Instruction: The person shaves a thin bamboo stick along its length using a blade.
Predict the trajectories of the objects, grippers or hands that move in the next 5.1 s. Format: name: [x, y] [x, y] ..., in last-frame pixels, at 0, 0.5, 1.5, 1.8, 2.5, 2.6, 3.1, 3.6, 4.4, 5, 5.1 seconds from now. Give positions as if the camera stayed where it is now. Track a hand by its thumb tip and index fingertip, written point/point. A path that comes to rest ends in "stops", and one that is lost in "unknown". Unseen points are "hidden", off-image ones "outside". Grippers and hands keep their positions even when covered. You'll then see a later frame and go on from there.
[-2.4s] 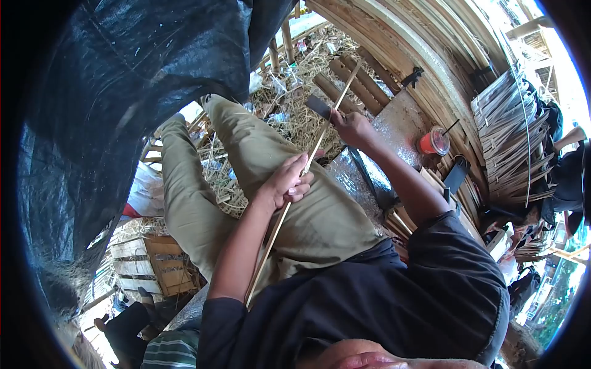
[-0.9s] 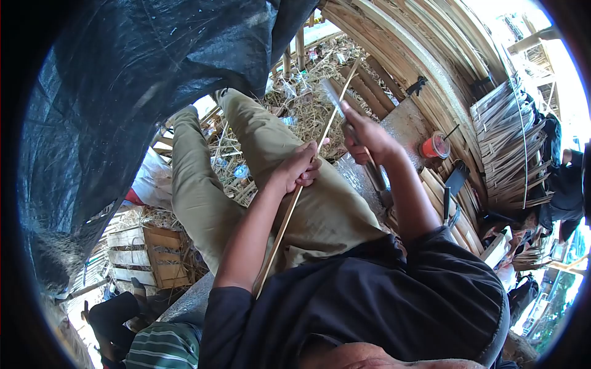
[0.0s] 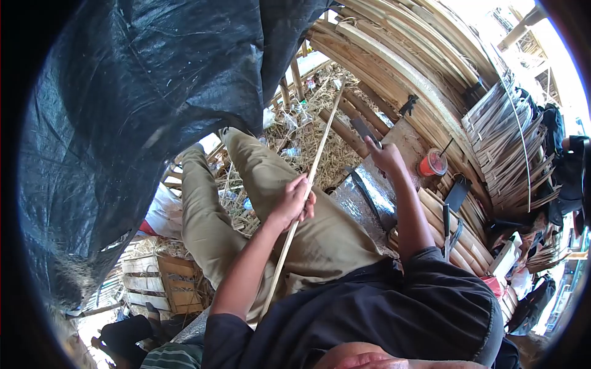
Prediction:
thin bamboo stick: [307, 192] [318, 196] [316, 202] [319, 202] [321, 200] [319, 203] [319, 200] [319, 201] [319, 200] [317, 204] [316, 204]
broad-bladed knife: [375, 146] [363, 138] [355, 138] [358, 142] [354, 144] [360, 140] [361, 144] [350, 151] [349, 149] [352, 143] [327, 171]
left hand: [309, 181]/[311, 175] [322, 183]/[329, 183] [322, 190]/[330, 192] [324, 191]/[323, 203] [325, 190]/[326, 200] [325, 191]/[325, 202] [325, 190]/[326, 201] [323, 193]/[326, 202] [325, 188]/[327, 197] [325, 189]/[329, 195] [324, 189]/[325, 199]
right hand: [366, 139]/[377, 160] [358, 133]/[367, 150] [351, 133]/[364, 149] [354, 138]/[368, 160] [353, 140]/[362, 159] [354, 137]/[363, 155] [358, 138]/[365, 149] [351, 143]/[360, 161] [347, 141]/[356, 157] [344, 144]/[355, 159] [326, 164]/[340, 176]

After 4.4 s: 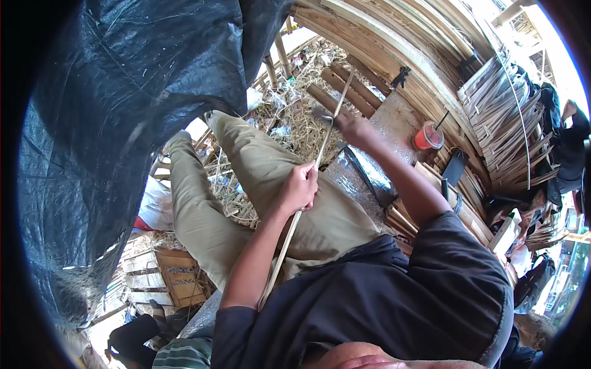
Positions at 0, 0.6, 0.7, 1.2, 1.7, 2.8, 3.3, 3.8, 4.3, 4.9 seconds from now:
broad-bladed knife: [340, 124] [343, 118] [318, 148] [344, 118] [335, 122] [345, 118] [350, 120] [345, 125] [344, 128] [350, 124]
right hand: [337, 116]/[348, 132] [334, 118]/[347, 134] [316, 141]/[332, 153] [344, 112]/[353, 133] [331, 115]/[345, 132] [343, 114]/[357, 131] [347, 108]/[359, 127] [343, 117]/[356, 137] [341, 118]/[357, 138] [346, 115]/[359, 134]

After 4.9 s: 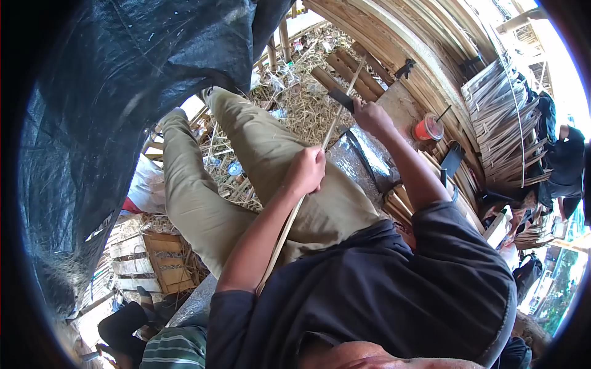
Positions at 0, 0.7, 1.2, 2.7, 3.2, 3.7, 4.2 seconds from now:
broad-bladed knife: [356, 108] [343, 123] [340, 124] [350, 97] [353, 104] [336, 117] [349, 110]
right hand: [354, 98]/[364, 118] [343, 114]/[357, 128] [340, 118]/[352, 132] [344, 93]/[361, 109] [349, 96]/[364, 116] [335, 107]/[348, 121] [344, 106]/[356, 120]

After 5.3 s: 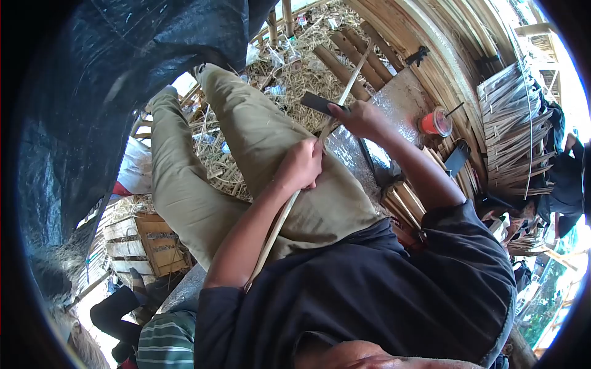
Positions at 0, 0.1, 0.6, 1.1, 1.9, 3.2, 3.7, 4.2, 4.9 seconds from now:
thin bamboo stick: [313, 159] [314, 156] [311, 158] [305, 155] [308, 151] [327, 149] [322, 145] stops
broad-bladed knife: [338, 112] [354, 96] [356, 102] [347, 103] [352, 101] [371, 109] [353, 117] [348, 114] [372, 73]
left hand: [322, 144]/[319, 158] [322, 141]/[319, 155] [319, 140]/[321, 151] [311, 136]/[321, 143] [313, 142]/[318, 142] [330, 132]/[336, 144] [329, 131]/[330, 144] unknown
right hand: [333, 104]/[353, 119] [347, 89]/[364, 110] [352, 96]/[366, 115] [343, 96]/[350, 127] [342, 97]/[344, 114] [372, 118]/[374, 115] [357, 122]/[360, 119] [356, 112]/[356, 112] [364, 70]/[373, 75]

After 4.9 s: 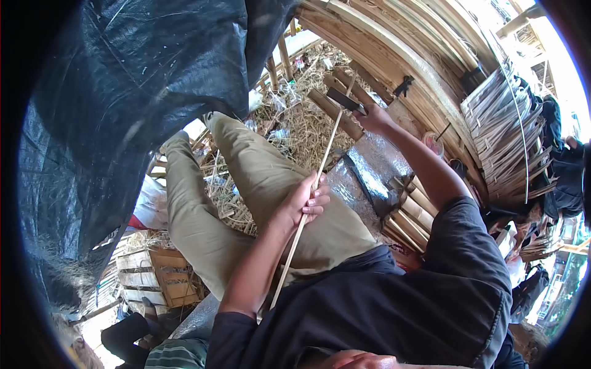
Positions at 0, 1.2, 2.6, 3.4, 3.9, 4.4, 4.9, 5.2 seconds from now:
broad-bladed knife: [361, 111] [340, 122] [343, 134] [348, 133] [346, 133] [338, 144] [339, 153] [342, 148]
right hand: [353, 109]/[362, 112] [335, 118]/[352, 138] [339, 129]/[356, 149] [341, 131]/[357, 155] [341, 128]/[355, 154] [336, 132]/[353, 160] [323, 153]/[336, 170] [326, 154]/[333, 161]

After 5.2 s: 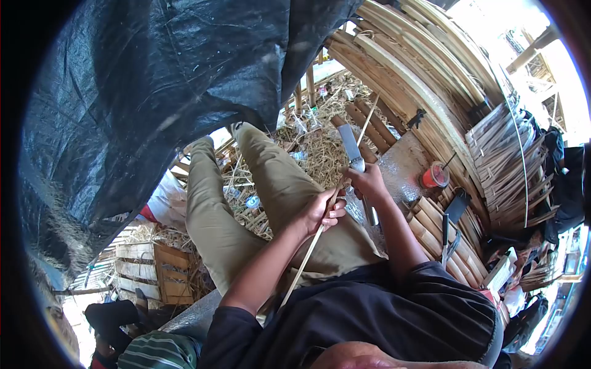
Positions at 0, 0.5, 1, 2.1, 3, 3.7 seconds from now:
broad-bladed knife: [358, 166] [376, 156] [376, 150] [379, 142] [371, 143] [369, 148]
left hand: [336, 185]/[344, 195] [343, 194]/[355, 205] [337, 191]/[349, 191] [336, 185]/[347, 186] stops
right hand: [344, 170]/[350, 178] [363, 159]/[368, 167] [372, 146]/[381, 166] [374, 137]/[384, 158] [367, 141]/[374, 164] [369, 142]/[378, 165]

